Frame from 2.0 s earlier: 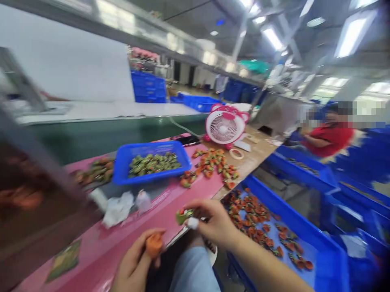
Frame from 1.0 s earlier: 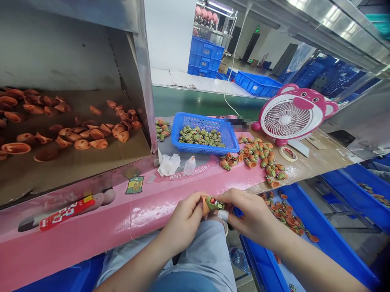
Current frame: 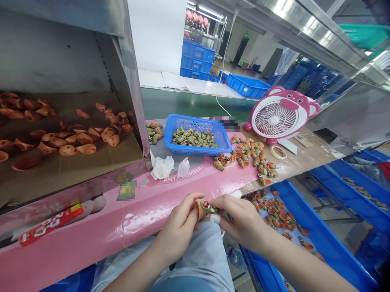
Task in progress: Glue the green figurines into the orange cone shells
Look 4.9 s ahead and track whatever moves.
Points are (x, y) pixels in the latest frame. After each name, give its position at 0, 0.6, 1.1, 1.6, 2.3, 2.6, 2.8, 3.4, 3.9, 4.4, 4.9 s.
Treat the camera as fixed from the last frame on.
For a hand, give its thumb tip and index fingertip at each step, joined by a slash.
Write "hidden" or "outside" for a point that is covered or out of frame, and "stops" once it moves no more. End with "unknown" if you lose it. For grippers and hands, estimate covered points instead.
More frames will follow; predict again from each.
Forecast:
orange cone shell: (200, 211) (202, 214) (204, 216) (200, 215) (203, 217) (200, 226) (203, 258) (205, 263) (204, 258) (196, 232) (195, 221)
green figurine: (208, 208) (211, 212) (213, 213) (210, 213) (213, 214) (213, 230) (218, 259) (219, 259) (220, 259) (209, 228) (208, 222)
left hand: (198, 207)/(205, 200) (200, 204)/(206, 225) (202, 205)/(206, 228) (199, 203)/(204, 223) (202, 209)/(210, 228) (202, 231)/(204, 228) (207, 284)/(204, 242) (216, 291)/(213, 245) (209, 272)/(213, 264) (197, 222)/(197, 240) (192, 222)/(195, 221)
right hand: (215, 214)/(208, 207) (216, 219)/(211, 210) (216, 221)/(213, 211) (213, 221)/(211, 210) (214, 223)/(212, 212) (223, 247)/(216, 236) (227, 262)/(224, 274) unknown

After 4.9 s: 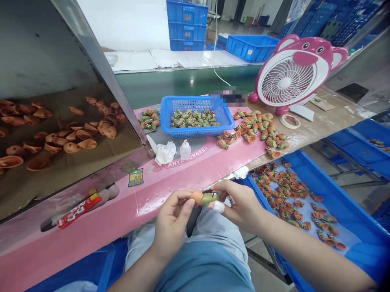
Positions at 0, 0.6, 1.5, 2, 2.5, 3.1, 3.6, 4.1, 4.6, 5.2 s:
orange cone shell: (196, 198) (198, 201) (203, 198) hidden hidden (172, 209) (195, 215) (190, 205) (192, 207) (188, 200)
green figurine: (210, 198) (211, 207) (215, 204) hidden hidden (190, 209) (212, 221) (206, 209) (203, 214) (201, 199)
left hand: (193, 199)/(196, 198) (194, 202)/(198, 203) (204, 206)/(203, 188) unknown
right hand: (210, 205)/(211, 193) (213, 216)/(210, 203) (215, 211)/(213, 206) unknown

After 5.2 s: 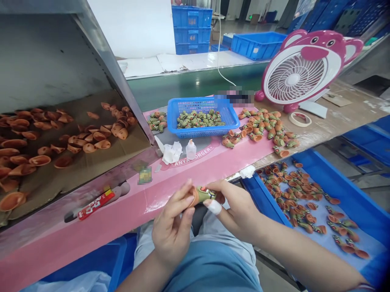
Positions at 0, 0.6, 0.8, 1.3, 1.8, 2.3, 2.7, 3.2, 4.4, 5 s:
orange cone shell: (194, 195) (194, 197) (195, 197) (195, 198) (185, 196) (167, 191) (163, 201) (178, 224) (180, 226) (179, 227)
green figurine: (205, 195) (204, 193) (205, 192) (203, 193) (188, 187) (167, 183) (164, 191) (181, 211) (185, 216) (182, 216)
translucent glue bottle: (191, 150) (191, 150) (191, 150) (191, 150) (191, 150) (193, 149) (221, 191) hidden (214, 240) (217, 243)
left hand: (191, 210)/(193, 200) (196, 200)/(196, 202) (192, 198)/(194, 200) (194, 197)/(194, 200) (186, 195)/(180, 200) (167, 191)/(167, 198) (163, 201)/(163, 207) (177, 225)/(178, 231) (179, 230)/(181, 236) (178, 230)/(180, 235)
right hand: (208, 203)/(205, 190) (211, 201)/(202, 192) (212, 199)/(203, 191) (210, 199)/(202, 191) (195, 189)/(188, 178) (188, 157)/(190, 152) (217, 196)/(221, 185) unknown

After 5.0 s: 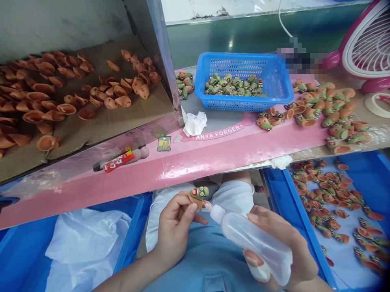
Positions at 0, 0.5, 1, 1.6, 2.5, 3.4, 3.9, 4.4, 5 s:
orange cone shell: (196, 202) (196, 203) (196, 202) (195, 200) (170, 168) (203, 178) (205, 184) (208, 184) (206, 179)
green figurine: (200, 192) (201, 194) (200, 193) (198, 191) (170, 159) (215, 170) (217, 178) (219, 181) (215, 175)
translucent glue bottle: (253, 241) (250, 239) (249, 237) (249, 235) (246, 147) (236, 126) stops
left hand: (194, 204)/(197, 210) (194, 206)/(197, 211) (194, 205)/(195, 210) (193, 203)/(195, 208) (170, 168)/(170, 175) (200, 173)/(202, 185) (206, 181)/(205, 187) (209, 184)/(207, 190) (204, 178)/(205, 184)
right hand: (243, 243)/(250, 214) (245, 245)/(248, 214) (248, 244)/(252, 216) (242, 246)/(249, 213) (242, 156)/(251, 146) (220, 178)/(215, 164) (221, 187)/(215, 173) (224, 190)/(218, 176) (215, 191)/(211, 164)

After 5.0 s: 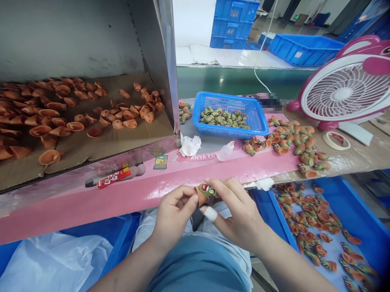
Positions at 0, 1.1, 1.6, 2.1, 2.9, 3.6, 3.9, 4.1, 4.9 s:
orange cone shell: (200, 196) (202, 199) (201, 198) (201, 199) (202, 204) (205, 205) (207, 214) (206, 218) (214, 234)
green figurine: (208, 192) (206, 192) (206, 191) (207, 192) (212, 200) (212, 199) (214, 202) (213, 205) (213, 218)
left hand: (199, 195)/(200, 201) (201, 198)/(203, 203) (200, 196)/(202, 201) (201, 196)/(202, 204) (205, 204)/(200, 204) (203, 205)/(203, 194) (204, 215)/(212, 204) (202, 217)/(209, 207) (211, 230)/(210, 230)
right hand: (209, 207)/(206, 182) (213, 206)/(203, 184) (207, 205)/(204, 182) (219, 202)/(204, 183) (221, 203)/(211, 197) (221, 205)/(209, 194) (218, 208)/(208, 197) (217, 212)/(212, 198) (206, 254)/(214, 218)

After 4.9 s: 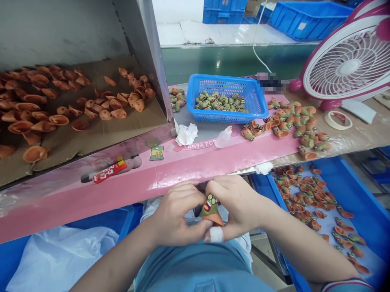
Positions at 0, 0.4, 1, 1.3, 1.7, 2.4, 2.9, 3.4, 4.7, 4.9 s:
orange cone shell: (213, 220) (218, 231) (222, 237) (220, 232) (217, 233) (194, 212) hidden hidden (197, 191) (196, 190)
green figurine: (211, 204) (215, 218) (218, 225) (216, 221) (215, 220) (205, 211) (206, 218) (206, 216) (210, 192) (209, 191)
left hand: (209, 216)/(208, 216) (212, 234)/(214, 224) (216, 240)/(217, 230) (217, 237)/(214, 224) (215, 234)/(214, 226) (196, 183)/(201, 205) (203, 183)/(203, 213) (201, 182)/(203, 211) (196, 197)/(194, 183) (200, 197)/(195, 187)
right hand: (204, 239)/(212, 204) (210, 243)/(216, 218) (216, 251)/(220, 225) (212, 246)/(217, 220) (220, 237)/(215, 220) (200, 219)/(209, 213) (202, 225)/(208, 222) (201, 223)/(208, 222) (205, 197)/(214, 197) (205, 197)/(214, 196)

